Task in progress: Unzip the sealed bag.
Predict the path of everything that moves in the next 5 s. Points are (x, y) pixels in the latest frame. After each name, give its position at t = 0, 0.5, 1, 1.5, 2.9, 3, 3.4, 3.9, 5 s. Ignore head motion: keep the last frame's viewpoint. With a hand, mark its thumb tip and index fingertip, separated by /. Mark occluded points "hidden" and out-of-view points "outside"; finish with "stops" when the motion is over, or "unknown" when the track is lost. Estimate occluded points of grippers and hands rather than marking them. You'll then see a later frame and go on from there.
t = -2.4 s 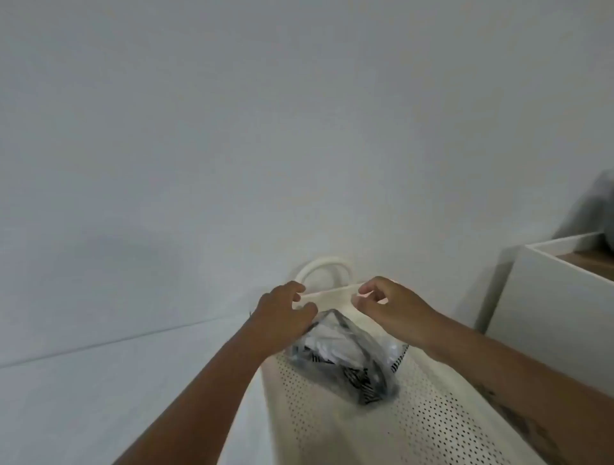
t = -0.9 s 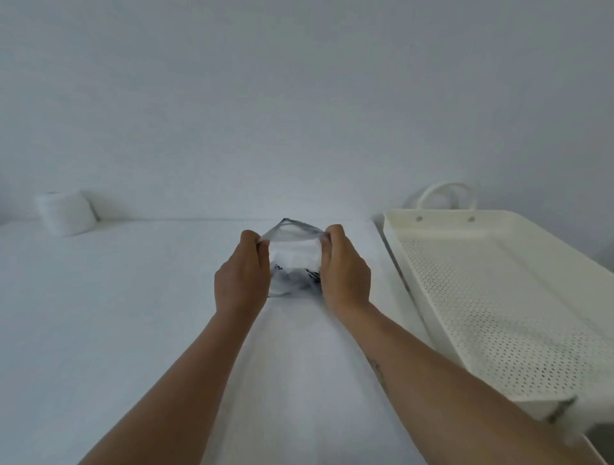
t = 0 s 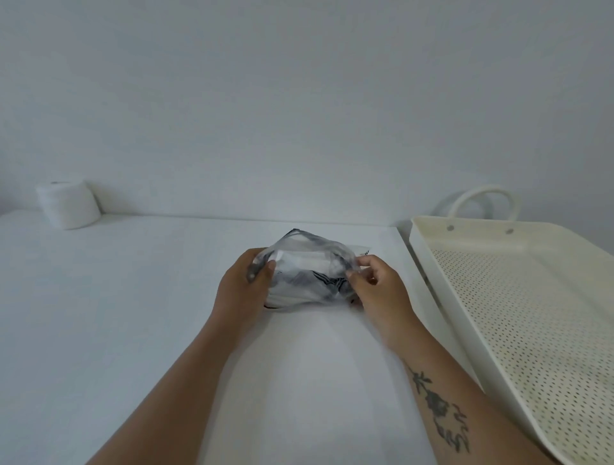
clear striped IKEA zip bag: (307, 269) (314, 269) (311, 277) (302, 254) (304, 258) (306, 260) (304, 261) (307, 268) (309, 249)
left hand: (270, 261)/(276, 256) (273, 262)/(286, 255) (265, 258)/(268, 258) (253, 256)/(267, 248) (249, 256)/(252, 254) (249, 255)/(249, 254) (237, 264)/(245, 258) (272, 256)/(266, 261) (260, 252)/(257, 248)
right hand: (348, 270)/(346, 266) (359, 249)/(338, 263) (363, 276)/(356, 267) (356, 258)/(341, 255) (352, 266)/(351, 261) (352, 267)/(356, 264) (361, 264)/(366, 264) (343, 258)/(338, 259) (363, 255)/(361, 253)

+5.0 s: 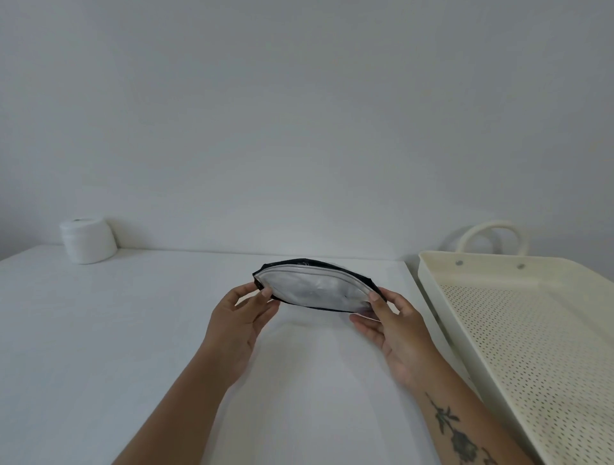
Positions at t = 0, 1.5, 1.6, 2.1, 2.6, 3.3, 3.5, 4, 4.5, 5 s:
clear striped IKEA zip bag: (317, 287) (306, 296) (308, 297) (311, 299) (291, 284) (302, 299) (303, 297) (304, 291) (298, 296) (297, 296)
left hand: (268, 289)/(265, 285) (256, 296)/(249, 292) (278, 300)/(266, 284) (268, 300)/(274, 294) (307, 315)/(307, 302) (289, 292)/(293, 305) (277, 289)/(283, 300) (307, 303)/(308, 306) (304, 311)/(304, 320) (311, 320)/(311, 318)
right hand: (371, 293)/(369, 291) (366, 303)/(359, 301) (356, 304)/(357, 306) (365, 303)/(355, 299) (339, 297)/(340, 286) (327, 315)/(331, 306) (341, 309)/(341, 312) (342, 311)/(337, 312) (316, 318)/(315, 305) (317, 316)/(315, 316)

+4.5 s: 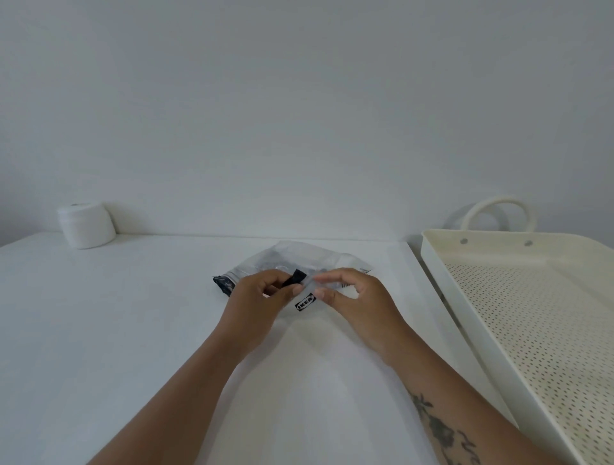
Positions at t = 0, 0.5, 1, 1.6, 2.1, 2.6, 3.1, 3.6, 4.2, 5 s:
left hand: (302, 284)/(301, 293) (309, 293)/(309, 290) (308, 290)/(313, 288) (310, 291)/(310, 294) (308, 292)/(310, 298) (305, 295)/(307, 299) (303, 297)/(302, 303) (302, 295)/(299, 302) (304, 296)/(302, 302) (310, 297)/(309, 302)
right hand: (314, 290)/(312, 278) (315, 289)/(313, 289) (315, 287)/(313, 291) (315, 289)/(312, 292) (316, 287)/(312, 290) (314, 290)/(313, 294) (315, 291)/(314, 293) (330, 284)/(326, 287) (343, 278)/(344, 284) (328, 288)/(327, 284)

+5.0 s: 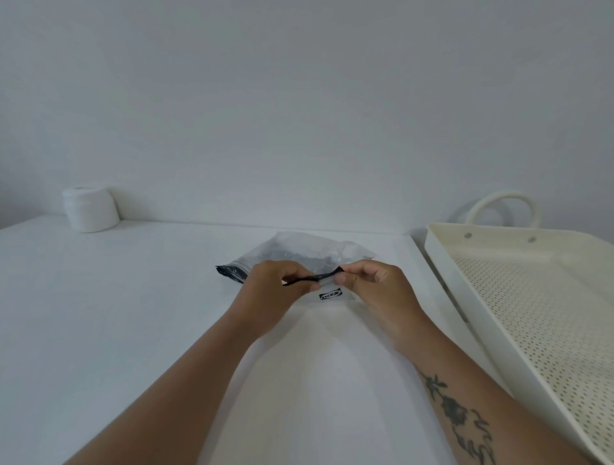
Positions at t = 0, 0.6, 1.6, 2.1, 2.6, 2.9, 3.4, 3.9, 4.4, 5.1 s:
clear striped IKEA zip bag: (305, 262) (306, 261) (305, 260) (304, 260) (314, 261) (313, 262) (314, 263) (318, 263) (326, 264) (328, 262)
left hand: (316, 283)/(315, 288) (315, 283)/(310, 290) (312, 278)/(307, 289) (311, 280)/(312, 282) (318, 281)/(317, 283) (310, 279)/(310, 283) (318, 282)/(316, 285) (304, 281)/(303, 282) (308, 286)/(307, 285) (304, 282)/(299, 285)
right hand: (335, 274)/(334, 271) (335, 273)/(337, 276) (330, 274)/(335, 281) (336, 283)/(341, 258) (337, 277)/(342, 283) (349, 275)/(350, 279) (344, 279)/(341, 280) (355, 276)/(350, 271) (345, 276)/(342, 283) (355, 273)/(355, 281)

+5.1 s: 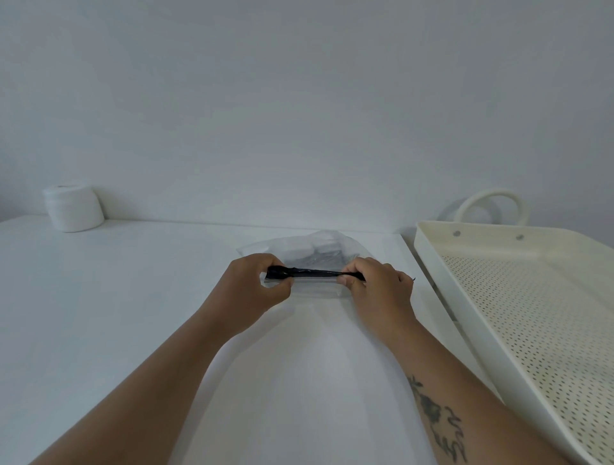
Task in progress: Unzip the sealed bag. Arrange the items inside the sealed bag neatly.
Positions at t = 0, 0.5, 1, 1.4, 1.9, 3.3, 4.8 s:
clear striped IKEA zip bag: (315, 260) (310, 263) (293, 258) (285, 258) (278, 256) (308, 257) (317, 302)
left hand: (289, 280)/(285, 283) (292, 281)/(290, 284) (300, 281)/(295, 266) (289, 268)/(289, 276) (299, 274)/(297, 280) (294, 285)/(297, 285) (293, 278)/(292, 266)
right hand: (342, 270)/(342, 279) (327, 278)/(328, 282) (328, 276)/(329, 278) (334, 270)/(336, 275) (330, 270)/(335, 281) (320, 276)/(318, 281) (315, 278)/(319, 263)

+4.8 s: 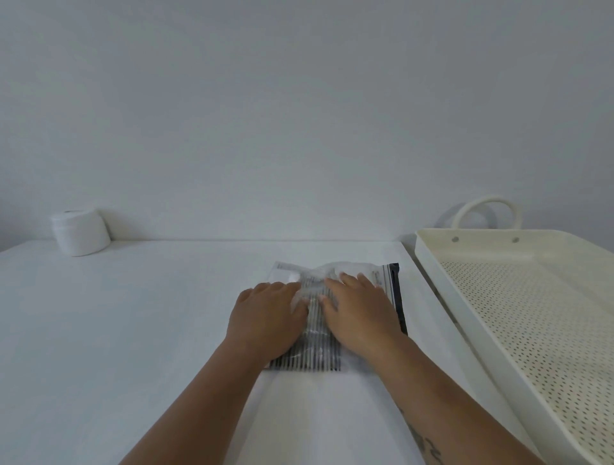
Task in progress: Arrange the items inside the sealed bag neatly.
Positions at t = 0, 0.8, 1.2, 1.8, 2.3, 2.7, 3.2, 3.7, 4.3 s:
clear striped IKEA zip bag: (326, 316) (330, 326) (336, 326) (342, 326) (341, 324) (338, 326) (344, 323) (340, 330) (323, 352)
left hand: (302, 295)/(300, 282) (299, 298)/(293, 276) (302, 303)/(298, 282) (300, 305)/(295, 280) (288, 302)/(283, 277) (302, 302)/(282, 279) (311, 317)/(306, 291) (313, 332)/(302, 304) (276, 312)/(270, 291)
right hand: (323, 293)/(325, 277) (309, 289)/(316, 265) (312, 296)/(320, 276) (371, 280)/(380, 265) (287, 285)/(279, 272) (343, 285)/(346, 268) (321, 319)/(314, 295) (360, 335)/(376, 300) (309, 294)/(300, 272)

